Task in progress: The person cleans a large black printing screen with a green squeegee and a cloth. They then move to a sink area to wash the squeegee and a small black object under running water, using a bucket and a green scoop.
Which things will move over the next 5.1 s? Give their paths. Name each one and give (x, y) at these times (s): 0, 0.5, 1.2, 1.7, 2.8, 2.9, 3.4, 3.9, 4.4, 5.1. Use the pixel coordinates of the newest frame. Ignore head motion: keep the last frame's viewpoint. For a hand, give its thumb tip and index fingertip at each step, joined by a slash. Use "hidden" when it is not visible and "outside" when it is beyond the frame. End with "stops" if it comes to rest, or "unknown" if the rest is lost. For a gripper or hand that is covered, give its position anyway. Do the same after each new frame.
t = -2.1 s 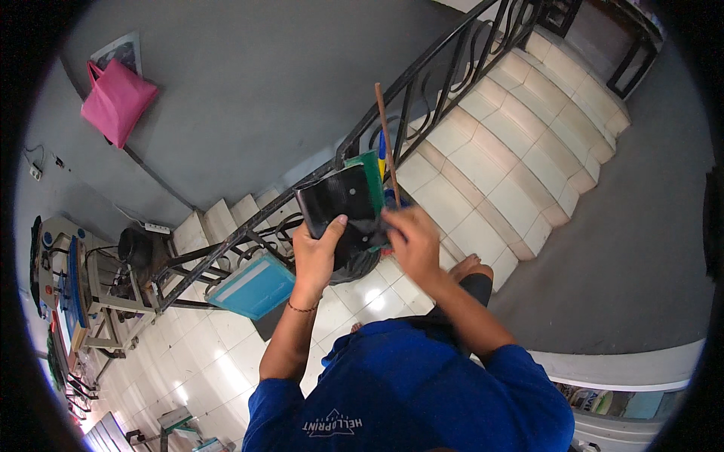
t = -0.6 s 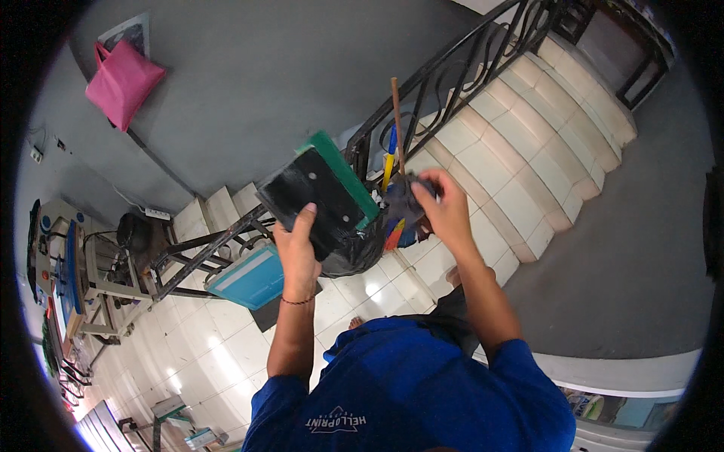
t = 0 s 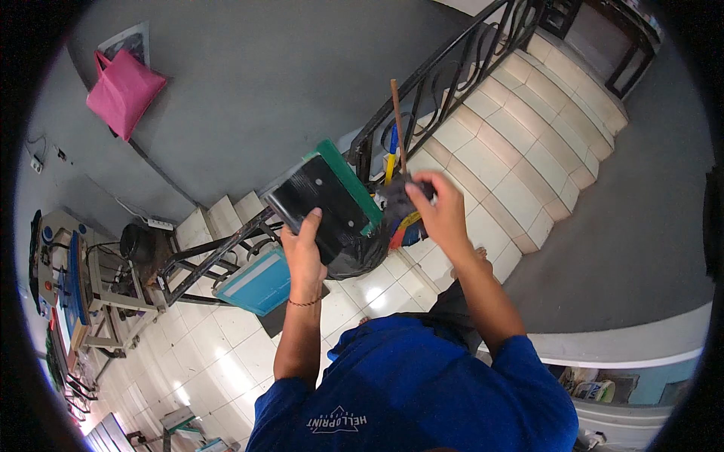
black squeegee with green blade: (324, 201) (309, 206) (364, 208) (340, 198) (309, 177) (293, 176) (299, 256) (353, 257) (502, 346) (588, 402)
dark gray cloth: (404, 195) (389, 207) (366, 154) (358, 172) (321, 132) (335, 163) hidden hidden hidden hidden
left hand: (318, 212)/(318, 202) (283, 216)/(307, 205) (347, 200)/(370, 203) (319, 197)/(336, 192) (302, 174)/(289, 184) (281, 177)/(269, 186) (281, 266)/(285, 258) (354, 263)/(366, 265) (510, 347)/(506, 360) (589, 407)/(586, 414)
right hand: (406, 195)/(411, 186) (396, 211)/(395, 198) (363, 146)/(361, 137) (359, 177)/(354, 170) (325, 156)/(322, 149) (339, 188)/(336, 184) (360, 199)/(356, 196) (427, 259)/(431, 268) (454, 421)/(453, 427) (506, 434)/(504, 437)

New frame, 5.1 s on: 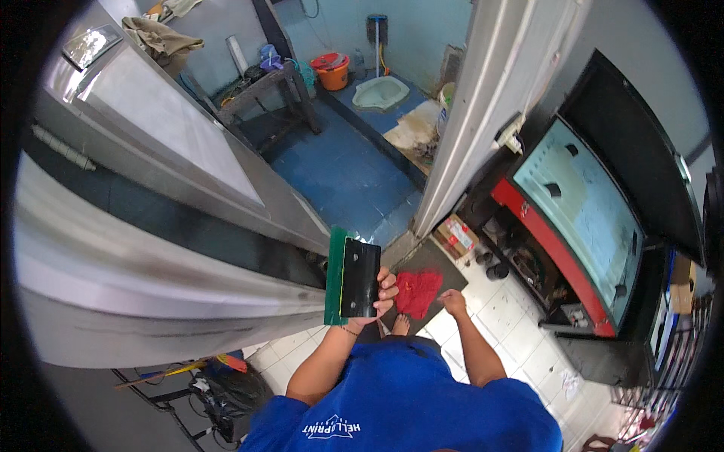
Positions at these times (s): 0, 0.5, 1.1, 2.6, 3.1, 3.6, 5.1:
black squeegee with green blade: (352, 278) (323, 132) (331, 94) (403, 61) (383, 59) (401, 59) (478, 103)
white bucket with green scoop: (447, 105) (447, 105) (447, 105) (439, 78) (435, 83) (429, 75) (444, 61)
left hand: (369, 266)/(379, 277) (335, 127)/(340, 129) (341, 96)/(342, 99) (409, 67)/(407, 68) (389, 66)/(386, 66) (406, 65)/(404, 66) (478, 101)/(478, 101)
right hand: (441, 298)/(445, 299) (393, 181)/(396, 189) (428, 128)/(429, 131) (410, 75)/(420, 80) (446, 99)/(450, 106) (415, 81)/(419, 92) (497, 94)/(493, 93)

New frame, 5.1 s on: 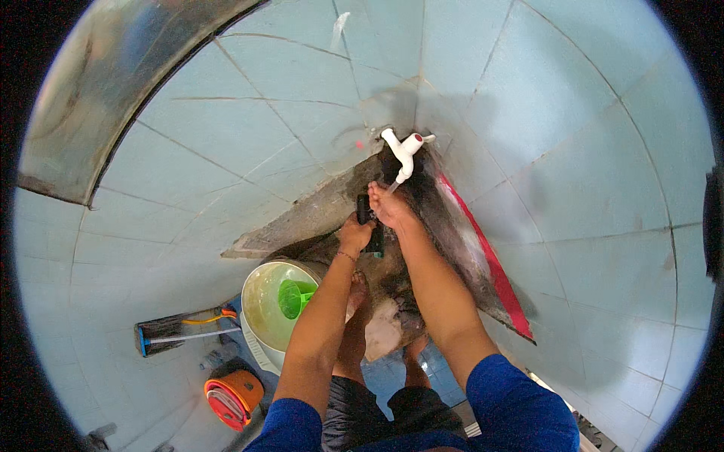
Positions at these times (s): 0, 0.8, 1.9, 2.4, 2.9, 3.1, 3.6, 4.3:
black squeegee with green blade: (370, 224) (384, 212) (371, 243) (373, 238) (370, 240) (370, 239) (361, 237) (368, 238)
left hand: (370, 224)/(359, 216) (378, 196)/(376, 205) (362, 245)/(363, 245) (356, 238)/(357, 241) (354, 241)/(356, 244) (352, 240)/(355, 242) stops
right hand: (372, 179)/(367, 188) (381, 207)/(400, 206) (365, 208)/(380, 211) (372, 201)/(380, 209) (371, 203)/(374, 209) (378, 210)/(380, 215) (377, 222)/(382, 222) (378, 220)/(381, 218)

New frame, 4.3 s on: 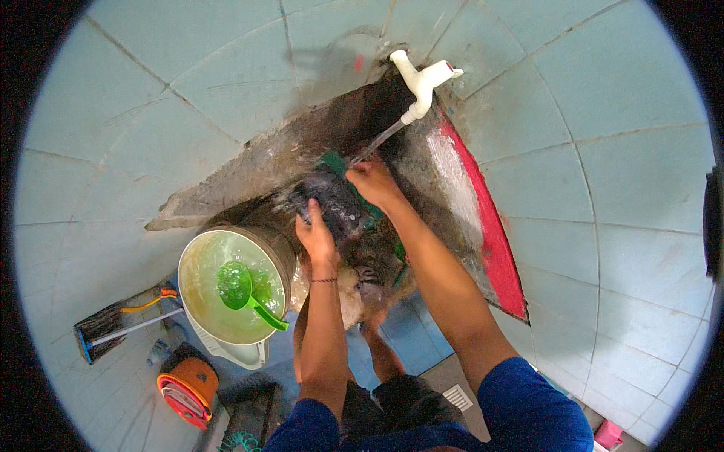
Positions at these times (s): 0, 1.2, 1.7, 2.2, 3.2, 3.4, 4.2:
black squeegee with green blade: (335, 200) (326, 193) (343, 170) (327, 223) (329, 263) (332, 261) (303, 385)
left hand: (311, 201)/(314, 202) (320, 190)/(328, 183) (327, 154)/(340, 156) (325, 223)/(328, 223) (338, 278)/(327, 273) (340, 279)/(332, 270) (299, 392)/(302, 378)
right hand: (348, 177)/(350, 176) (337, 157)/(338, 169) (381, 206)/(379, 194) (381, 320)/(381, 316) (378, 116)/(383, 128) (383, 122)/(393, 130) (293, 341)/(297, 336)

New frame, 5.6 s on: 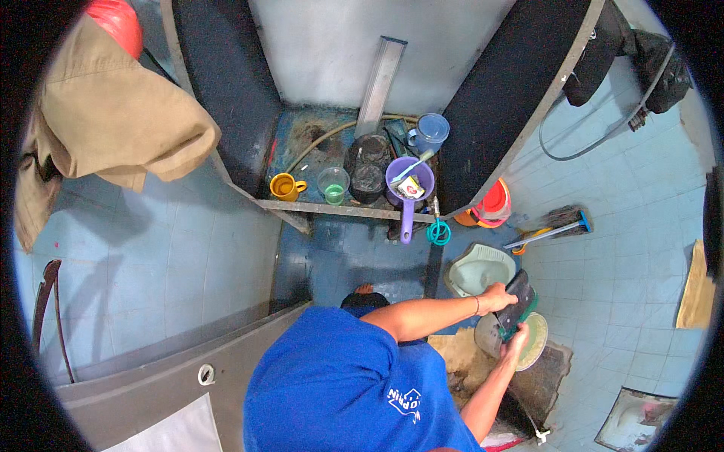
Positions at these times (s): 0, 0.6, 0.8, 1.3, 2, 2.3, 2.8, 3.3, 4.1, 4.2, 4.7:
black squeegee with green blade: (517, 304) (520, 290) (522, 307) (523, 279) (546, 330) (551, 369) (535, 421) outside outside outside outside
left hand: (514, 302)/(507, 300) (518, 287)/(516, 288) (521, 296)/(518, 296) (520, 278)/(521, 277) (544, 328)/(546, 327) (547, 369)/(548, 368) (536, 417)/(536, 417) (520, 448)/(518, 447) outside outside outside
right hand: (523, 320)/(517, 315) (524, 317)/(518, 309) (533, 314)/(527, 307) (526, 313)/(530, 302) (529, 358)/(536, 345) (536, 389)/(544, 379) (512, 433)/(523, 425) outside outside outside outside

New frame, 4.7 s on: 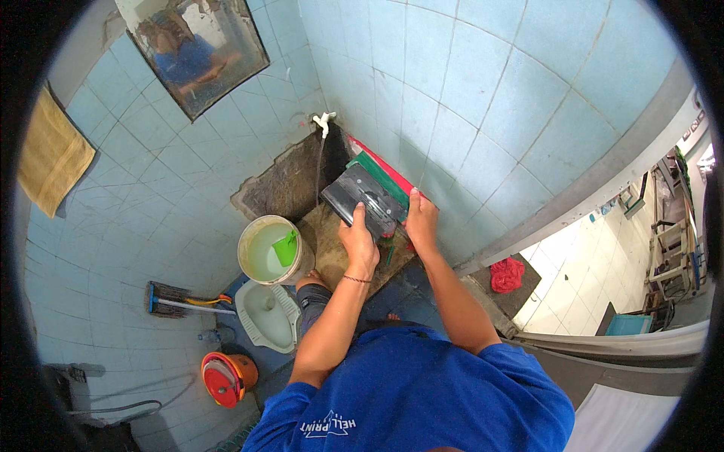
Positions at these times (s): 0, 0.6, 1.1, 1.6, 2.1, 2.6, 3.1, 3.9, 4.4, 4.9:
black squeegee with green blade: (366, 197) (358, 194) (352, 193) (351, 193) (363, 204) (352, 204) (366, 210) (362, 210) (355, 202) (367, 224)
left hand: (357, 204)/(361, 200) (347, 201)/(351, 198) (341, 200)/(346, 197) (342, 200)/(348, 199) (353, 212)/(356, 211) (346, 212)/(350, 212) (351, 216)/(356, 213) (348, 217)/(352, 212) (344, 212)/(349, 209) (356, 228)/(359, 226)
right hand: (406, 195)/(405, 201) (403, 192)/(395, 209) (392, 195)/(393, 210) (388, 199)/(393, 210) (389, 196)/(388, 197) (386, 204)/(375, 195) (380, 182)/(369, 173) (380, 189)/(368, 176) (386, 201)/(373, 187) (375, 172)/(364, 172)

